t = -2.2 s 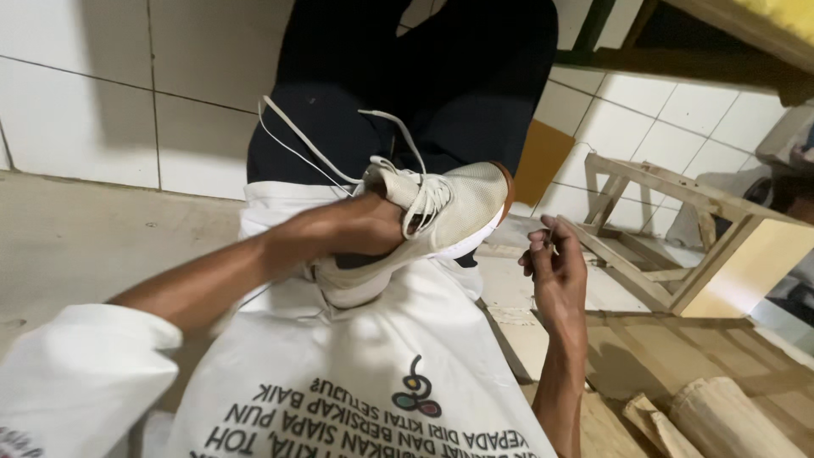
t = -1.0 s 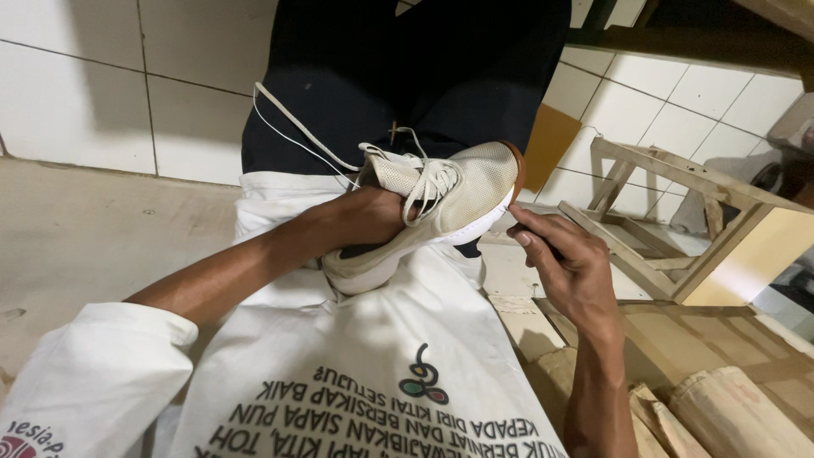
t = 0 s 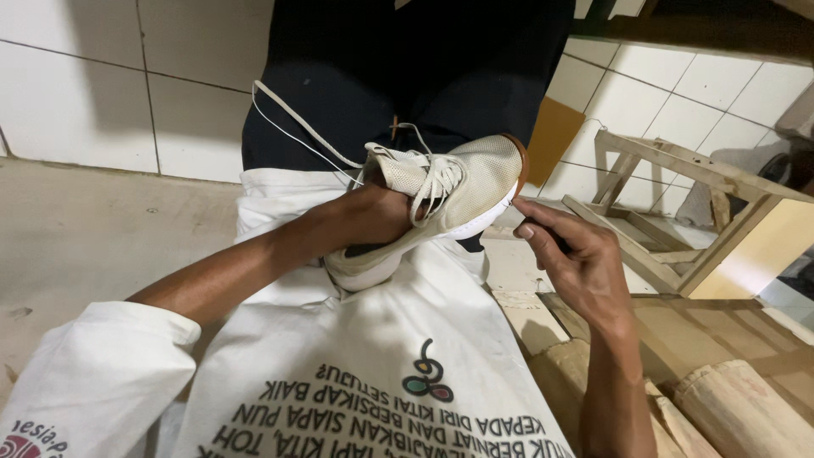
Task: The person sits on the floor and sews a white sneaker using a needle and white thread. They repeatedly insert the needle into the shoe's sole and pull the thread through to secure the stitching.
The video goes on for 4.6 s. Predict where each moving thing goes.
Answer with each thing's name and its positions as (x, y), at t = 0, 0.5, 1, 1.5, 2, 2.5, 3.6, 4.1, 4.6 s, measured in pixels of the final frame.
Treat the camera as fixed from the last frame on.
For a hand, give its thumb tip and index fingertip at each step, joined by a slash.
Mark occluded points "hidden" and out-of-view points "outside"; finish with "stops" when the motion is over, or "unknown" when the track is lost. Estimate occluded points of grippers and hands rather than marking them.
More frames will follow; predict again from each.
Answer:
white sneaker: (435, 204) (437, 209) (434, 209) (426, 206) (417, 199) (426, 164) stops
wooden-handled stitching awl: (547, 232) (550, 235) (534, 225) (524, 219) (510, 208) (527, 186) stops
white sewing thread: (295, 140) (296, 141) (293, 144) (287, 146) (283, 139) (290, 126) (305, 180) (307, 161) (265, 131)
left hand: (418, 218)/(410, 215) (441, 229)/(430, 221) (469, 235)/(462, 216) (460, 228)/(452, 211) (455, 214)/(456, 215) (375, 201)/(368, 208) (288, 203)/(282, 185) (277, 168)/(289, 178) (372, 197)/(373, 199)
right hand: (527, 238)/(520, 213) (531, 236)/(524, 231) (525, 235)/(518, 231) (507, 219)/(502, 216) (493, 212)/(494, 207) (510, 183)/(515, 177) (503, 187)/(516, 184) (504, 191)/(519, 184) (507, 201)/(516, 184)

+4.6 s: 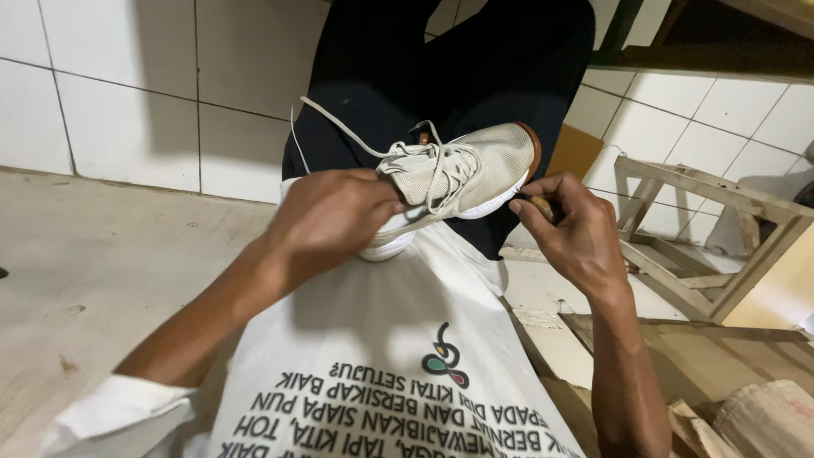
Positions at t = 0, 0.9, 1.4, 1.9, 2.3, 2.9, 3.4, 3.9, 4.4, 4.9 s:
wooden-handled stitching awl: (538, 204) (544, 212) (539, 207) (532, 200) (537, 207) (533, 209) (537, 205) (530, 204) (522, 200) (597, 227)
white sewing thread: (300, 153) (323, 161) (324, 158) (326, 156) (326, 157) (329, 159) (329, 151) (327, 152) (327, 149) (551, 195)
left hand: (393, 212)/(394, 215) (456, 210)/(455, 190) (471, 229)/(472, 195) (472, 224)/(469, 195) (466, 222)/(462, 196) (433, 234)/(428, 214) (438, 220)/(429, 206) (435, 212)/(423, 205) (442, 182)/(428, 182) (439, 181)/(429, 185)
right hand: (520, 218)/(529, 202) (521, 217)/(527, 201) (523, 220)/(540, 187) (515, 210)/(537, 138) (506, 210)/(541, 156) (500, 214)/(537, 155) (511, 212)/(556, 154) (502, 209)/(551, 146) (492, 193)/(512, 162) (558, 231)/(586, 188)

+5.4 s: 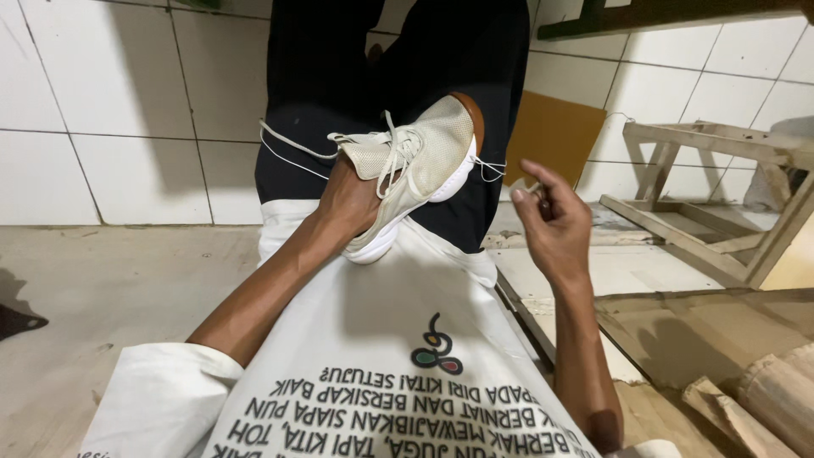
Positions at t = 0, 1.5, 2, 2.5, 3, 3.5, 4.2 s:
white sneaker: (415, 168) (381, 199) (379, 191) (367, 186) (367, 187) (370, 181) (359, 201)
wooden-handled stitching awl: (537, 192) (485, 156) (557, 188) (598, 207) (497, 182) (486, 169) (468, 149)
white sewing thread: (488, 168) (440, 163) (275, 158) (470, 177) (443, 168) (452, 134) (285, 165)
left hand: (424, 181)/(419, 177) (370, 187)/(377, 180) (251, 162)/(260, 171) (322, 185)/(339, 191) (310, 174)/(342, 198) (326, 176)/(329, 193) (218, 128)/(222, 136)
right hand: (517, 202)/(525, 171) (452, 148)/(449, 148) (483, 127)/(488, 131) (621, 181)/(622, 186) (496, 161)/(483, 158) (459, 141)/(462, 140) (440, 144)/(438, 138)

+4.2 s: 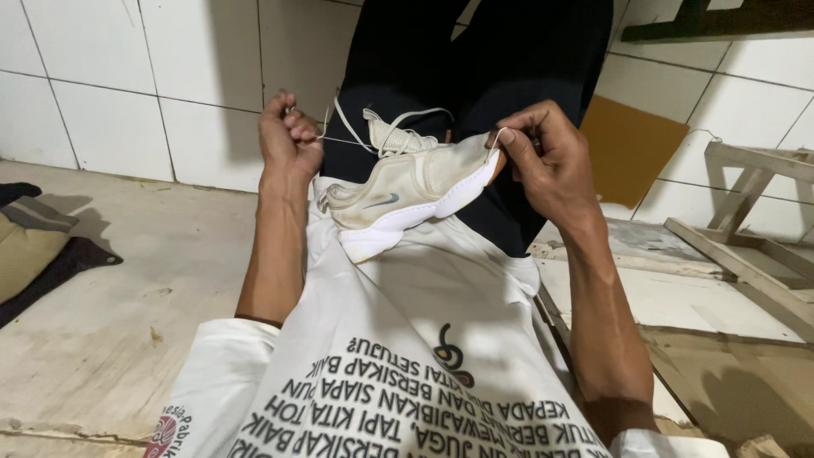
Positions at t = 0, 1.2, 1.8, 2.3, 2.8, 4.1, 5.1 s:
white sneaker: (413, 184) (428, 170) (529, 86) (521, 100) (526, 109) (501, 107) (513, 177)
wooden-handled stitching awl: (534, 144) (545, 179) (625, 172) (623, 155) (630, 160) (611, 166) hidden
white sewing thread: (346, 141) (516, 143) (663, 111) (410, 14) (410, 14) (410, 14) (436, 115)
left hand: (289, 101)/(291, 109) (380, 227)/(370, 179) (500, 87)/(495, 66) (510, 94)/(506, 53) (406, 112)/(429, 82) (384, 98)/(425, 111) (430, 235)/(463, 144)
right hand: (504, 135)/(504, 129) (553, 150)/(556, 147) (660, 140)/(661, 145) (662, 95)/(649, 86) (674, 104)/(666, 87) (653, 114)/(651, 99) (598, 141)/(625, 108)

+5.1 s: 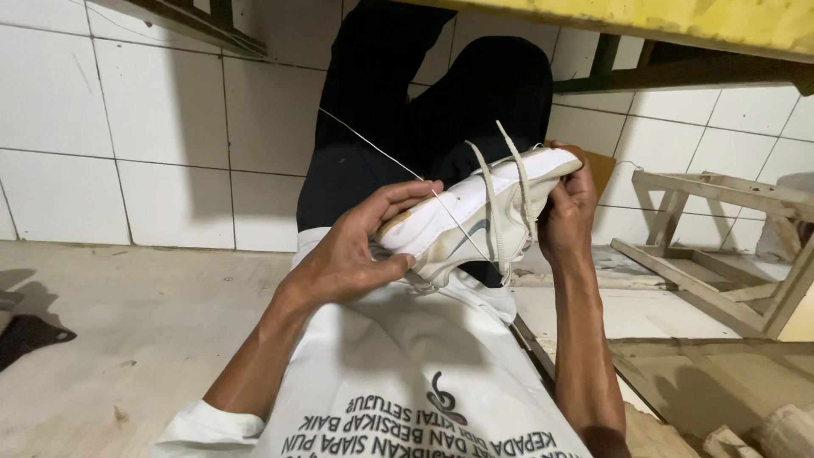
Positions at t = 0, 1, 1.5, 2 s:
white sneaker: (477, 216) (476, 214) (445, 208) (454, 197)
white sewing thread: (410, 172) (410, 173) (348, 143) (348, 143)
left hand: (411, 274)/(433, 192) (407, 276)/(432, 198) (381, 232)/(389, 183) (385, 215)/(400, 177)
right hand: (543, 180)/(560, 152) (536, 178)/(552, 153) (557, 194)/(579, 165) unknown

